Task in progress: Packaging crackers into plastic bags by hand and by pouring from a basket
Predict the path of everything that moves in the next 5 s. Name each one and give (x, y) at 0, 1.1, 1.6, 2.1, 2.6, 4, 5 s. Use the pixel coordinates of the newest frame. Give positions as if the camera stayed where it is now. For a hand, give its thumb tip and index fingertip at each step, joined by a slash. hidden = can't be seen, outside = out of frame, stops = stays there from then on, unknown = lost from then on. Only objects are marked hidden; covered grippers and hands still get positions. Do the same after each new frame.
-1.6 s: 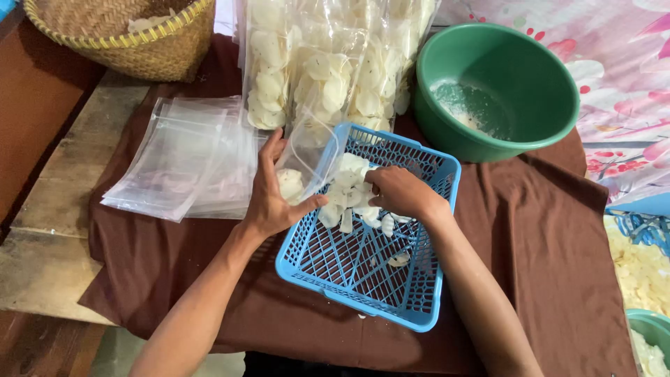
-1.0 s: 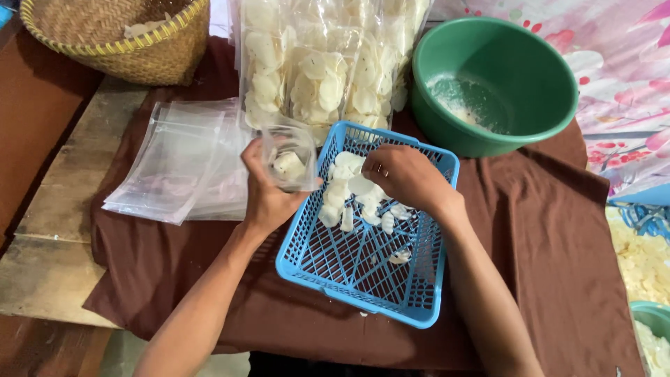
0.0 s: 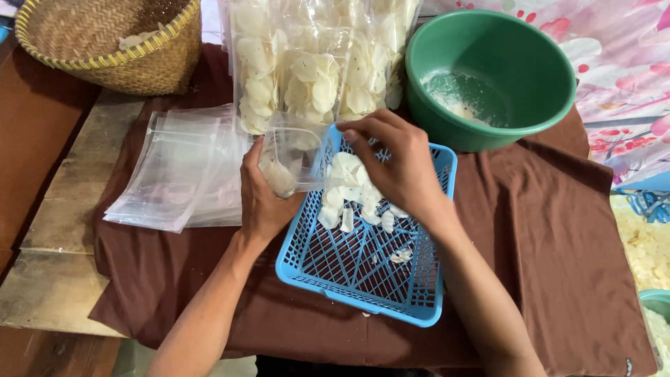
clear plastic zip bag: (290, 159) (294, 163) (296, 165) (285, 162) (287, 159) (310, 175) (316, 174)
left hand: (312, 177)/(263, 136) (314, 181)/(270, 139) (311, 184)/(272, 140) (311, 179)/(258, 142) (312, 176)/(258, 135) (320, 201)/(292, 148) (317, 201)/(288, 149)
right hand: (345, 134)/(339, 130) (374, 172)/(380, 167) (340, 157)/(346, 156) (403, 179)/(418, 180) (412, 205)/(419, 184) (357, 150)/(362, 142) (382, 207)/(376, 184)

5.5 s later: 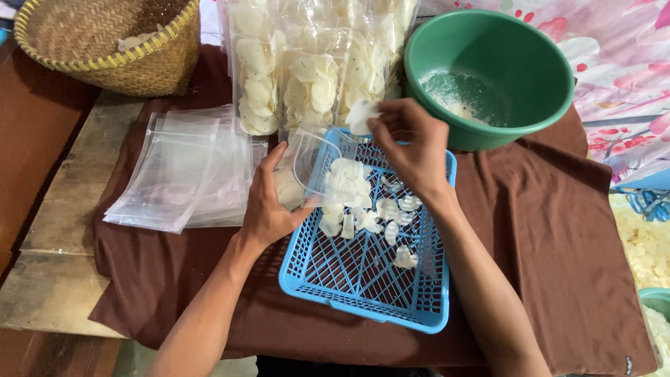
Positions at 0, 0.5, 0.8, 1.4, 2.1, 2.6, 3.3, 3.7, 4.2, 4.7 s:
clear plastic zip bag: (311, 172) (304, 172) (278, 160) (290, 164) (294, 164) stops
left hand: (314, 198)/(284, 146) (315, 197)/(274, 138) (305, 174)/(239, 134) (306, 185)/(254, 142) (308, 185)/(262, 141) (307, 188)/(263, 143) (311, 189)/(267, 144) stops
right hand: (371, 123)/(375, 108) (354, 136)/(345, 128) (343, 156)/(337, 144) (321, 212)/(331, 161) (372, 181)/(367, 155) (386, 189)/(387, 180) (371, 135)/(373, 124) (356, 147)/(356, 140) (380, 198)/(381, 192) (353, 177)/(351, 171)

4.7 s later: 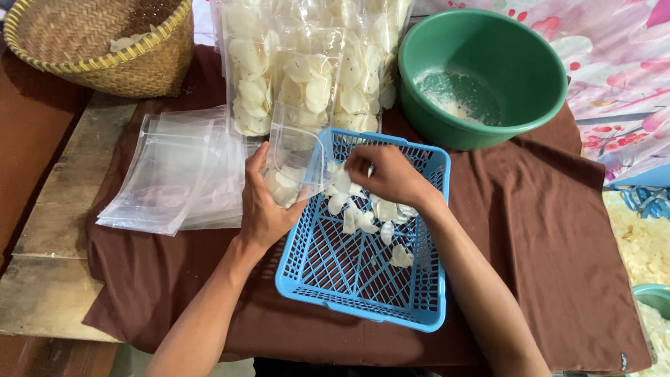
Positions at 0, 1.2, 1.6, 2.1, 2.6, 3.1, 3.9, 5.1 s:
left hand: (309, 190)/(265, 143) (305, 187)/(249, 142) (303, 188)/(253, 142) (306, 192)/(265, 143) (309, 192)/(266, 144) (314, 194)/(273, 144) (310, 192)/(273, 144) (312, 193)/(252, 146)
right hand: (350, 176)/(348, 170) (367, 191)/(355, 181) (377, 194)/(367, 174) (359, 154)/(355, 148) (345, 146)/(348, 139) (345, 154)/(351, 143) (365, 178)/(362, 175) (358, 146)/(350, 137)

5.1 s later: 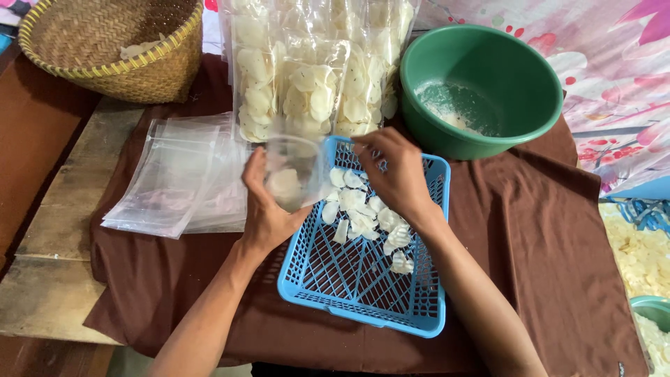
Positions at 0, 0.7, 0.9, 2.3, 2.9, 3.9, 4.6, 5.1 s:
clear plastic zip bag: (292, 173) (259, 170) (260, 157) (300, 174) (262, 161) (295, 174) stops
left hand: (315, 194)/(257, 148) (300, 175)/(226, 142) (308, 179)/(245, 145) (312, 189)/(271, 148) (304, 176)/(250, 150) (315, 189)/(268, 161) stops
right hand: (361, 149)/(353, 140) (358, 178)/(358, 169) (364, 197)/(350, 177) (347, 160)/(343, 157) (390, 196)/(403, 187) (371, 188)/(364, 178) (358, 152)/(352, 147) (338, 154)/(334, 152)

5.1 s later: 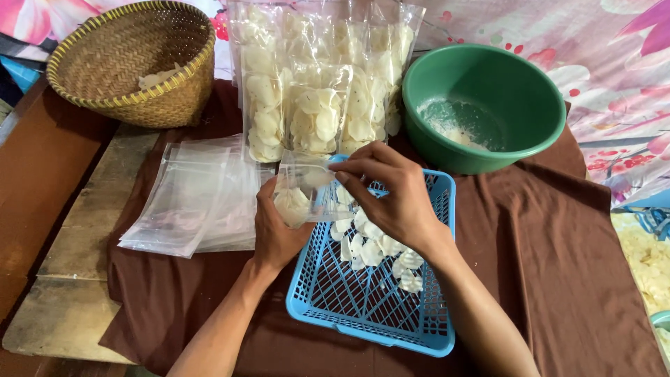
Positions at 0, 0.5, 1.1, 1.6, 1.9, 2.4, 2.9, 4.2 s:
clear plastic zip bag: (305, 193) (308, 194) (305, 192) (304, 194) (305, 194) (309, 196) (296, 203) (295, 189)
woven bamboo basket: (134, 64) (134, 64) (134, 64) (134, 64) (134, 64) (134, 64) (134, 64) (123, 72)
pile of white crackers: (158, 78) (158, 78) (158, 78) (158, 78) (158, 78) (158, 78) (158, 78) (145, 82)
left hand: (321, 210)/(278, 178) (321, 214)/(282, 175) (318, 213)/(282, 176) (319, 213)/(282, 177) (318, 214)/(284, 178) (326, 215)/(290, 176) (231, 141)/(174, 146) (173, 148)/(161, 153)
right hand: (339, 174)/(335, 172) (367, 184)/(368, 147) (378, 216)/(376, 204) (373, 219)/(368, 213) (372, 182)/(369, 181) (389, 146)/(382, 145) (335, 204)/(347, 202) (342, 188)/(343, 185)

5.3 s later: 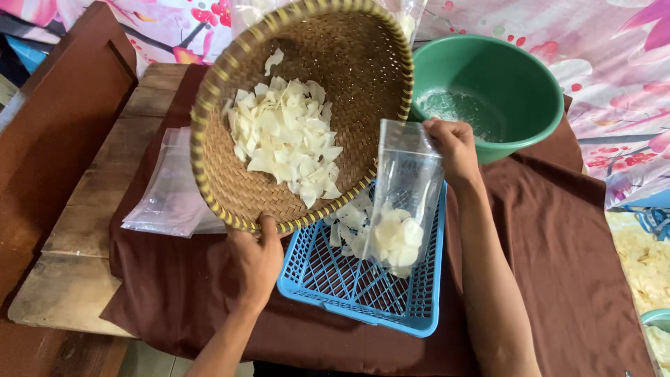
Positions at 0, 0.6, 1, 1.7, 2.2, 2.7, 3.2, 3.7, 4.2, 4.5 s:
clear plastic zip bag: (402, 199) (413, 197) (417, 194) (420, 191) (419, 199) (415, 216) (426, 191) (412, 184) (384, 192) (369, 164)
woven bamboo basket: (304, 113) (324, 125) (332, 118) (336, 119) (344, 121) (349, 126) (302, 104) (108, 48) (138, 59) (141, 67)
pile of white crackers: (285, 136) (320, 185) (337, 208) (344, 217) (340, 221) stops
left hand: (268, 218)/(245, 199) (266, 213)/(232, 173) (276, 213)/(236, 174) (276, 208)/(236, 169) (271, 216)/(237, 177) (281, 211)/(231, 179) (256, 199)/(228, 172) (137, 95)/(126, 90) (118, 67)/(123, 69) (299, 153)/(274, 126)
right hand: (424, 122)/(434, 145) (446, 130)/(455, 145) (455, 126)/(465, 143) (462, 125)/(468, 141) (467, 125)/(474, 137) (476, 121)/(469, 119) (468, 121)/(480, 141) (462, 119)/(452, 132) (427, 125)/(422, 146) (443, 106)/(426, 130)

